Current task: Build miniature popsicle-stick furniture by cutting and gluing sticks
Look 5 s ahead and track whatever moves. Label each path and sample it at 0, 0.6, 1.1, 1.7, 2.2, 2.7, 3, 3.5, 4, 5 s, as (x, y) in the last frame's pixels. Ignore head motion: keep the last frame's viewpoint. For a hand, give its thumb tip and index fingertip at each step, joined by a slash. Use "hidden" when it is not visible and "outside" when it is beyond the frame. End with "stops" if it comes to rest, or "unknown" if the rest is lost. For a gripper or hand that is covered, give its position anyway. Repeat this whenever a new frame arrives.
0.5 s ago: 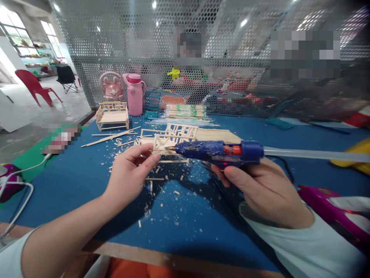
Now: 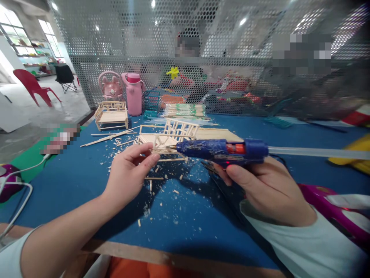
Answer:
blue hot glue gun: (225, 151) (236, 153) (236, 123) (229, 135) stops
miniature stick bench with open side rails: (168, 141) (165, 135) (167, 137) (165, 137) (164, 142) (165, 142) (166, 143) (167, 144) (170, 147) (172, 148)
short wooden stick piece: hidden hidden hidden (173, 191) hidden hidden hidden (171, 149) (170, 151) (170, 152)
left hand: (172, 156)/(170, 150) (170, 154)/(167, 148) (172, 152)/(166, 148) (171, 149)/(165, 145) (175, 151)/(170, 149) (174, 152)/(169, 150) (175, 154)/(172, 152) (177, 158)/(173, 154) (180, 163)/(178, 159) (181, 164)/(178, 158)
right hand: (234, 165)/(238, 185) (242, 167)/(237, 173) (243, 131)/(244, 123) (190, 191)/(190, 196) (191, 188)/(191, 196) (190, 192)/(192, 199) (193, 183)/(191, 191) (195, 146)/(192, 150) (186, 153)/(183, 156) (196, 151)/(188, 151)

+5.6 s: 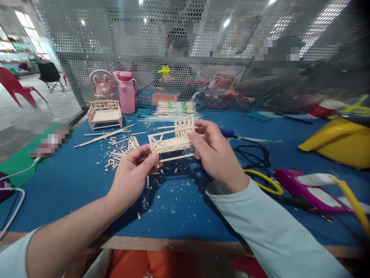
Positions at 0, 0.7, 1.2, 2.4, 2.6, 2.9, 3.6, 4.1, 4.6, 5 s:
miniature stick bench with open side rails: (173, 141) (177, 145) (176, 142) (161, 145) (161, 145) (160, 144) (161, 144) (163, 139) (176, 139) (169, 143)
left hand: (175, 155)/(170, 152) (183, 164)/(179, 170) (181, 160)/(175, 165) (172, 187)/(170, 172) (176, 182)/(171, 171) (174, 174)/(173, 174) (170, 178)/(169, 175) (174, 167)/(169, 168) (178, 152)/(174, 148) (173, 157)/(172, 155)
right hand: (204, 132)/(204, 127) (204, 134)/(194, 125) (211, 143)/(214, 125) (197, 159)/(188, 153) (193, 163)/(187, 147) (190, 165)/(182, 150) (193, 168)/(193, 143) (197, 164)/(192, 134) (202, 144)/(209, 141) (191, 152)/(196, 147)

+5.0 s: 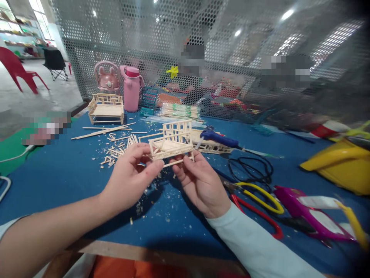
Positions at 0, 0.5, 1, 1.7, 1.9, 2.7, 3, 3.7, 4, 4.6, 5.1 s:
miniature stick bench with open side rails: (171, 144) (163, 134) (162, 135) (166, 141) (166, 140) (167, 142) (168, 143) stops
short wooden stick piece: hidden hidden hidden (158, 173) (169, 175) (171, 159) (168, 157) stops
left hand: (173, 160)/(173, 158) (167, 146)/(164, 141) (166, 150)/(163, 143) (170, 159)/(168, 152) (170, 157)/(167, 151) (173, 164)/(171, 155) (175, 167)/(173, 158) stops
right hand: (194, 157)/(199, 152) (180, 170)/(182, 175) (160, 182)/(162, 184) (177, 179)/(165, 175) (180, 176)/(179, 181) (187, 165)/(186, 164) (186, 165)/(181, 168) (184, 166)/(176, 170) (184, 165)/(179, 169) (184, 164)/(181, 167) (185, 163)/(182, 167)

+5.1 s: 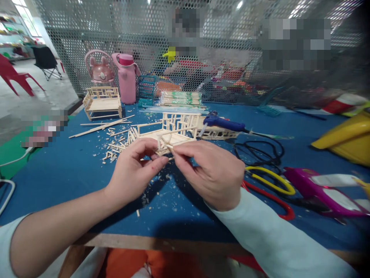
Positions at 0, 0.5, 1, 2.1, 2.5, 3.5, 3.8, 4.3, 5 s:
short wooden stick piece: (170, 147) (168, 147) (171, 149) (171, 140) (170, 141) (165, 148) (166, 147) (167, 147) (189, 128)
left hand: (179, 160)/(175, 152) (180, 160)/(175, 152) (176, 154)/(170, 146) (175, 156)/(170, 149) (176, 157)/(171, 150) (177, 158)/(173, 151) (178, 159)/(173, 152) (178, 160)/(174, 152) (168, 147)/(162, 141)
right hand: (188, 153)/(185, 157) (188, 154)/(186, 160) (190, 154)/(187, 160) (192, 147)/(186, 149) (191, 147)/(186, 149) (184, 152)/(182, 158) (184, 152)/(183, 156) (186, 150)/(184, 154) (207, 132)/(208, 132)

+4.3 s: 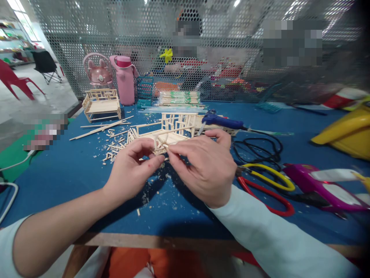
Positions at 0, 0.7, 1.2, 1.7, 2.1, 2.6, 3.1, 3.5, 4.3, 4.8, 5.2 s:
miniature stick bench with open side rails: (169, 135) (166, 134) (160, 117) (155, 123) (155, 122) (158, 128) (167, 135) (164, 132) (166, 90) (172, 102) (166, 112)
short wooden stick piece: (165, 147) (187, 127) (173, 134) (160, 163) (172, 143) (188, 133) (187, 141) (185, 140) (187, 140) (184, 142) (197, 145)
left hand: (177, 159)/(173, 152) (167, 147)/(161, 141) (162, 143)/(163, 139) (149, 148)/(153, 138) (163, 146)/(163, 138) (161, 138)/(161, 134) (168, 141)/(162, 137) (166, 143)/(159, 137) (163, 168)/(186, 164) (165, 172)/(187, 169) (171, 160)/(172, 139)
right hand: (185, 149)/(182, 153) (204, 131)/(205, 131) (189, 137)/(190, 138) (178, 163)/(179, 165) (187, 140)/(190, 147) (210, 126)/(206, 130) (205, 132)/(203, 140) (203, 133)/(201, 141) (207, 140)/(202, 141) (205, 141)/(199, 142) (222, 141)/(214, 146)

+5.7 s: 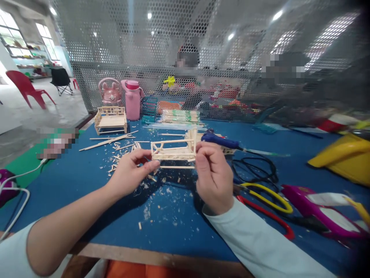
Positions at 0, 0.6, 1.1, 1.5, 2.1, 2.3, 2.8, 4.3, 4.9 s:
short wooden stick piece: (191, 160) hidden hidden hidden hidden hidden hidden (175, 158) (224, 137)
left hand: (172, 162)/(172, 158) (172, 159)/(170, 158) (169, 163)/(170, 151) (176, 167)/(176, 162) (143, 140)/(149, 138) (131, 123)/(130, 127) (175, 160)/(171, 152) (185, 171)/(177, 159) (173, 162)/(172, 151)
right hand: (212, 157)/(207, 162) (207, 160)/(204, 165) (208, 159)/(206, 163) (212, 153)/(208, 156) (207, 151)/(205, 154) (208, 151)/(205, 154) (205, 152)/(204, 156) (192, 159)/(190, 162) (244, 136)/(245, 143)

